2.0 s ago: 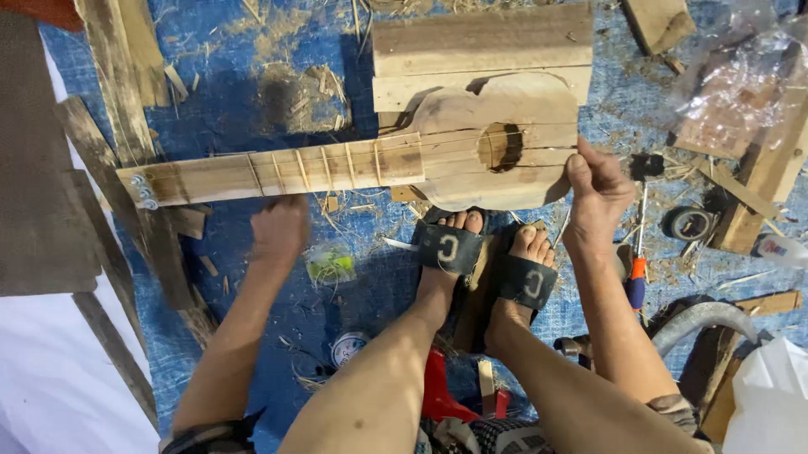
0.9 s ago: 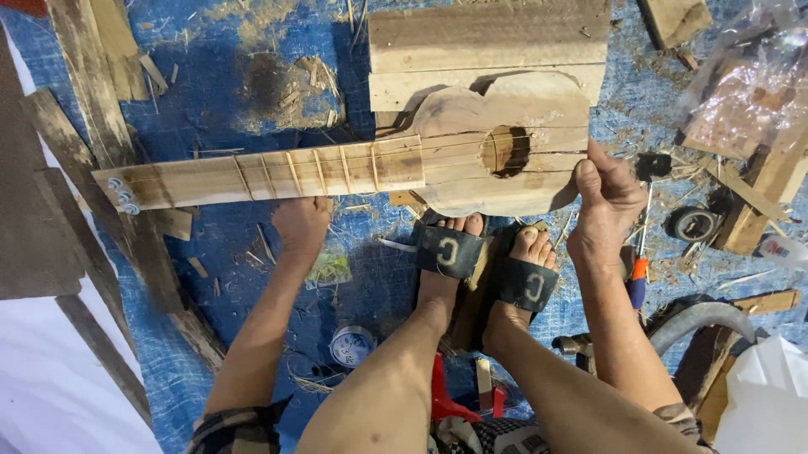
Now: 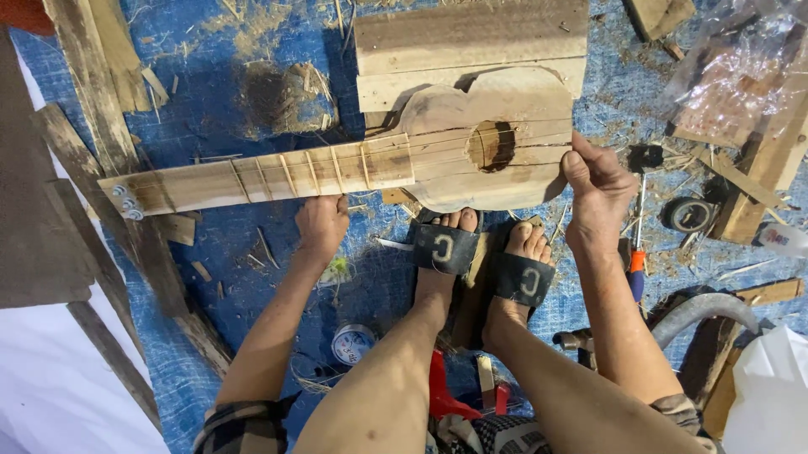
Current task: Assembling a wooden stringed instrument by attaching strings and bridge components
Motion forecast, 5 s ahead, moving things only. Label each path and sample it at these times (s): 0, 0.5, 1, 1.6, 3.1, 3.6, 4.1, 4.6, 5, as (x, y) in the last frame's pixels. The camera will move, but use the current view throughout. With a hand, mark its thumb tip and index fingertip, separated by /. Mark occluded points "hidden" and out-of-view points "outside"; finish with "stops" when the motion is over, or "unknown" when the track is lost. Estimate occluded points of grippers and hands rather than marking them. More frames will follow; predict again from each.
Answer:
left hand: (342, 201)/(341, 208) (336, 214)/(336, 218) (337, 219)/(333, 212) (537, 154)/(591, 128) (550, 135)/(537, 144) (553, 136)/(553, 143) (509, 138)/(502, 152) stops

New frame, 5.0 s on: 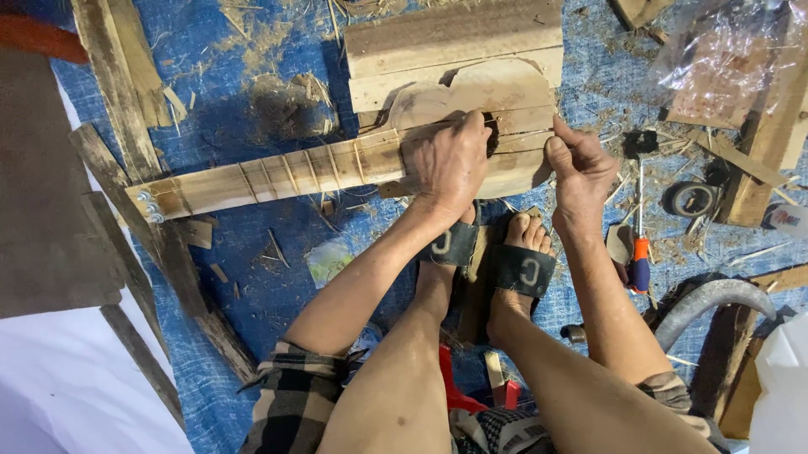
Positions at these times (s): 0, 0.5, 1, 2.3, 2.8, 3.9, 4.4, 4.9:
small handmade wooden guitar: (414, 146) (414, 147) (413, 147) (459, 137) (424, 139) (451, 169) stops
left hand: (486, 128)/(478, 136) (490, 132)/(479, 148) (486, 137)/(474, 148) (472, 152)/(462, 128) (535, 124)/(564, 111) (543, 117)/(545, 119) (545, 131)/(539, 126) (555, 125)/(545, 128)
right hand: (555, 139)/(558, 123) (553, 140)/(555, 125) (548, 140)/(555, 123) (551, 140)/(559, 124) (551, 140)/(559, 126) (552, 144)/(557, 133) (553, 145)/(556, 135) (555, 147)/(550, 147)

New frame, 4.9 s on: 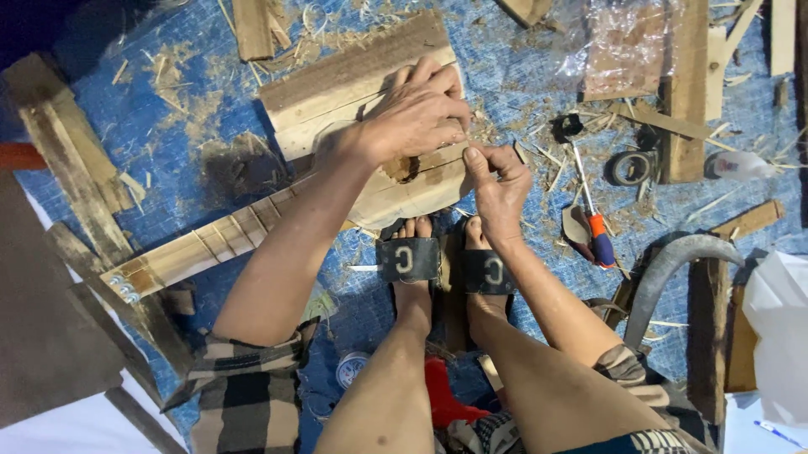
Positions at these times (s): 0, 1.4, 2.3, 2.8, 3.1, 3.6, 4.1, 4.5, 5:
small handmade wooden guitar: (384, 190) (394, 195) (394, 196) (387, 192) (370, 197) (358, 216) (326, 267) (284, 292) (292, 296)
left hand: (463, 131)/(457, 135) (444, 127)/(463, 120) (469, 127)/(455, 119) (416, 130)/(440, 122) (431, 149)/(444, 109) (420, 174)/(415, 139) (362, 235)/(372, 238) (389, 337)/(360, 289) (366, 321)/(372, 315)
right hand: (470, 151)/(467, 152) (467, 150)/(464, 145) (466, 150)/(463, 148) (465, 154)/(465, 147) (449, 166)/(450, 147) (444, 189)/(447, 175) (434, 256)/(423, 241) (443, 268)/(424, 272) (446, 280)/(449, 261)

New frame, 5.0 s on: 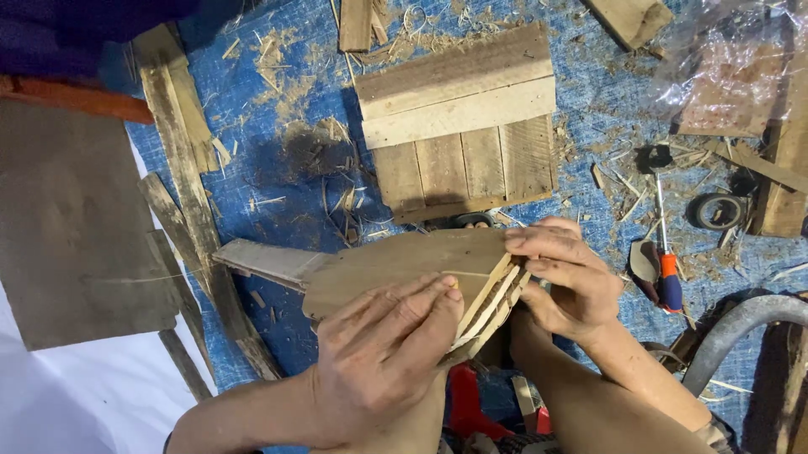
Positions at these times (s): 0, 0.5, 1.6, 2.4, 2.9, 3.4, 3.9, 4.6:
small handmade wooden guitar: (375, 272) (380, 267) (385, 265) (390, 256) (411, 199) (426, 167) (436, 173) (430, 160)
left hand: (453, 306)/(457, 302) (449, 307)/(461, 298) (451, 301)/(467, 292) (451, 284)/(478, 276) (519, 197)/(518, 176) (506, 118)/(521, 86) (499, 116)/(492, 119) (432, 157)/(429, 173)
right hand: (517, 287)/(524, 269) (508, 277)/(520, 257) (521, 278)/(513, 267) (525, 272)/(517, 260) (530, 198)/(535, 183) (529, 155)/(532, 141) (533, 152)/(535, 142) (528, 147)/(533, 139)

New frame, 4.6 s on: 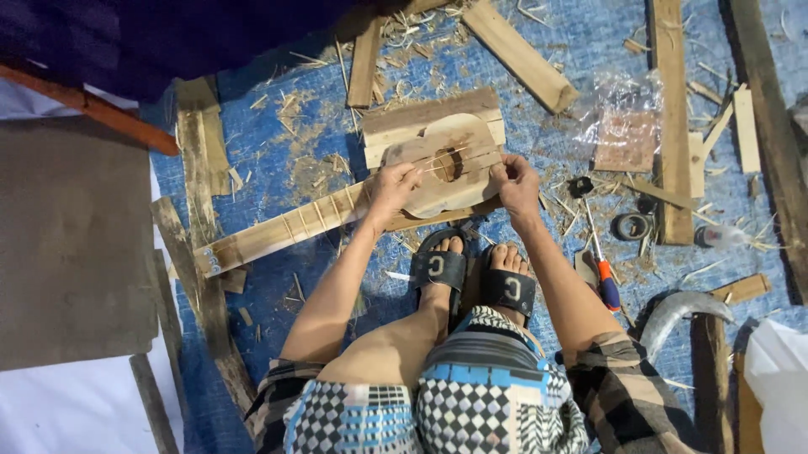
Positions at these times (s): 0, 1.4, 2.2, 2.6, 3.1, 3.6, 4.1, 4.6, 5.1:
small handmade wooden guitar: (419, 177) (423, 188) (413, 166) (404, 172) (377, 177) (367, 178) (374, 177) (380, 180) (397, 179)
left hand: (422, 171)/(419, 184) (470, 155)/(491, 145) (470, 154)/(479, 127) (451, 174)/(445, 135) (464, 144)/(444, 148) (451, 149)/(446, 150) (462, 145)/(453, 144) (460, 156)/(464, 138) (469, 159)/(476, 142)
right hand: (493, 166)/(496, 162) (485, 163)/(487, 160) (488, 152)/(493, 141) (466, 163)/(465, 147) (477, 164)/(466, 157) (476, 164)/(466, 159) (480, 163)/(469, 159) (483, 164)/(475, 159) (482, 151)/(475, 141)

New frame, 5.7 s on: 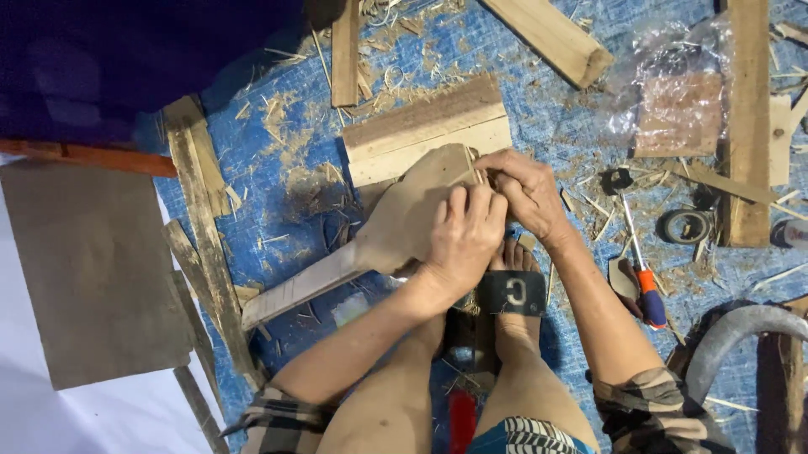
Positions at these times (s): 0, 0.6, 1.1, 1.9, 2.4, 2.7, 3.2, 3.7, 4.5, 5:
small handmade wooden guitar: (396, 227) (399, 229) (397, 228) (402, 228) (411, 219) (414, 213) (411, 222) (408, 231) stops
left hand: (495, 200)/(490, 210) (489, 238)/(497, 218) (476, 248)/(496, 231) (455, 249)/(476, 229) (450, 248)/(479, 235) (445, 254)/(468, 235) (454, 216)/(447, 177) (481, 181)/(481, 160) (477, 191)/(482, 166) (473, 190)/(477, 167)
right hand: (497, 171)/(474, 163) (469, 196)/(475, 164) (467, 198)/(484, 162) (478, 195)/(473, 182) (475, 194)/(474, 179) (471, 192)/(470, 176) (477, 196)/(475, 179) (477, 195)/(478, 180) (478, 196)/(490, 171) (476, 194)/(500, 172)

